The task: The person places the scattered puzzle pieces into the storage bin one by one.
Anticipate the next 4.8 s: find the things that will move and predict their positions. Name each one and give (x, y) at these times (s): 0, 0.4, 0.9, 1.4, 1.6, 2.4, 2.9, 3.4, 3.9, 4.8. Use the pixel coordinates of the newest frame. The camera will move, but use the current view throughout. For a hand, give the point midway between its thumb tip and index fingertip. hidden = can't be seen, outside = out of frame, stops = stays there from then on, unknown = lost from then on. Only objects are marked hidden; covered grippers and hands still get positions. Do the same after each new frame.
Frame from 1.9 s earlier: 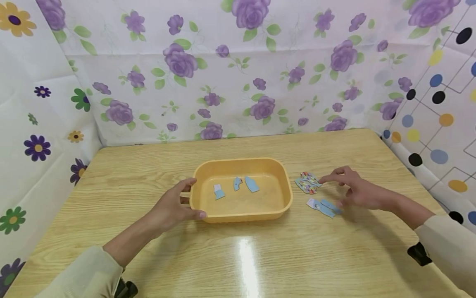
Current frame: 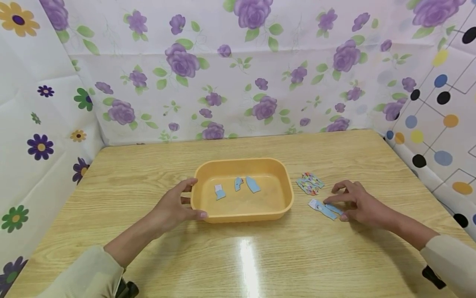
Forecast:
small light blue puzzle piece: (334, 209) (337, 210) (338, 210) (339, 200) (336, 192) (321, 177) (306, 170) (282, 166) (268, 167) (267, 187)
right hand: (326, 208) (328, 209) (329, 209) (330, 199) (328, 190) (314, 176) (298, 170) (276, 167) (263, 169) (267, 165)

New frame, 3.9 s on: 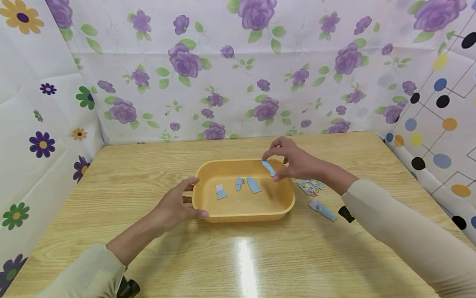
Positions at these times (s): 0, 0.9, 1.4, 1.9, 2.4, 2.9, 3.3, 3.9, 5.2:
small light blue puzzle piece: (269, 168) (268, 188) stops
multicolored patterned puzzle piece: (316, 183) (316, 183) (316, 183) (316, 183) (316, 183) (313, 180) (313, 180) (314, 180) (303, 163)
right hand: (264, 170) (268, 166) (287, 160) (300, 162) (307, 173) (308, 181) (307, 180) (308, 180) (298, 161)

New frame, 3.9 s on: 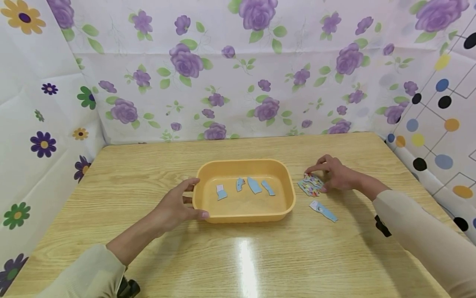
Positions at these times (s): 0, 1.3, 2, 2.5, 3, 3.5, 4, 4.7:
multicolored patterned puzzle piece: (315, 180) (304, 163) (284, 163) (266, 176) (252, 178) (242, 187) (226, 198) (225, 209)
right hand: (309, 180) (299, 161) (278, 164) (261, 178) (248, 181) (238, 190) (223, 200) (223, 196)

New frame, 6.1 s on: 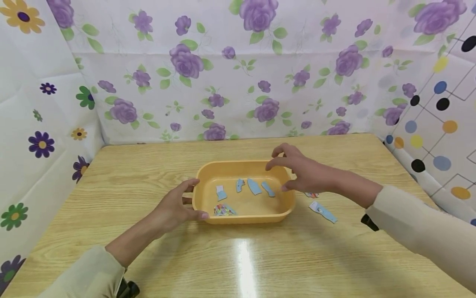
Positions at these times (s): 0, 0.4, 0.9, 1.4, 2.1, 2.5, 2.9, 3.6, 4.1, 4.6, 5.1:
long blue puzzle piece with white tip: (324, 212) (324, 212) (324, 212) (324, 212) (323, 211) (323, 211) (323, 212) (317, 192) (305, 183) (290, 179) (278, 184)
right hand: (270, 179) (288, 176) (312, 190) (314, 211) (317, 211) (317, 211) (316, 211) (310, 191) (299, 183) (285, 180) (273, 186)

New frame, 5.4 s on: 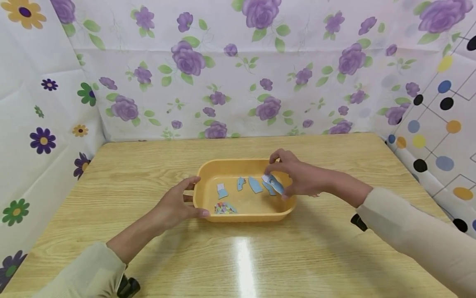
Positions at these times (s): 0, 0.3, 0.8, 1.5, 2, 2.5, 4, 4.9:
long blue puzzle piece with white tip: (274, 185) (268, 187) (252, 191) (249, 204) stops
right hand: (269, 187) (261, 189) (248, 195) (250, 187) (259, 185) (270, 183) (311, 180) (309, 192)

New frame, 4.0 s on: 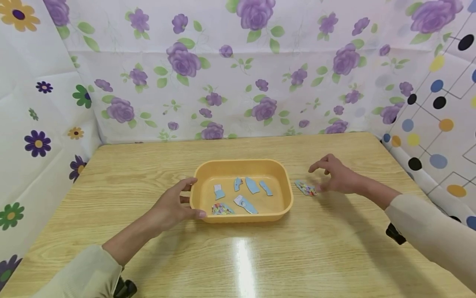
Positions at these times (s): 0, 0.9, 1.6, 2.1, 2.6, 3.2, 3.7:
multicolored patterned puzzle piece: (306, 189) (306, 189) (304, 189) (304, 188) (306, 181) (301, 175) (285, 181)
right hand: (308, 180) (306, 191) (305, 190) (306, 189) (307, 183) (303, 178) (290, 183)

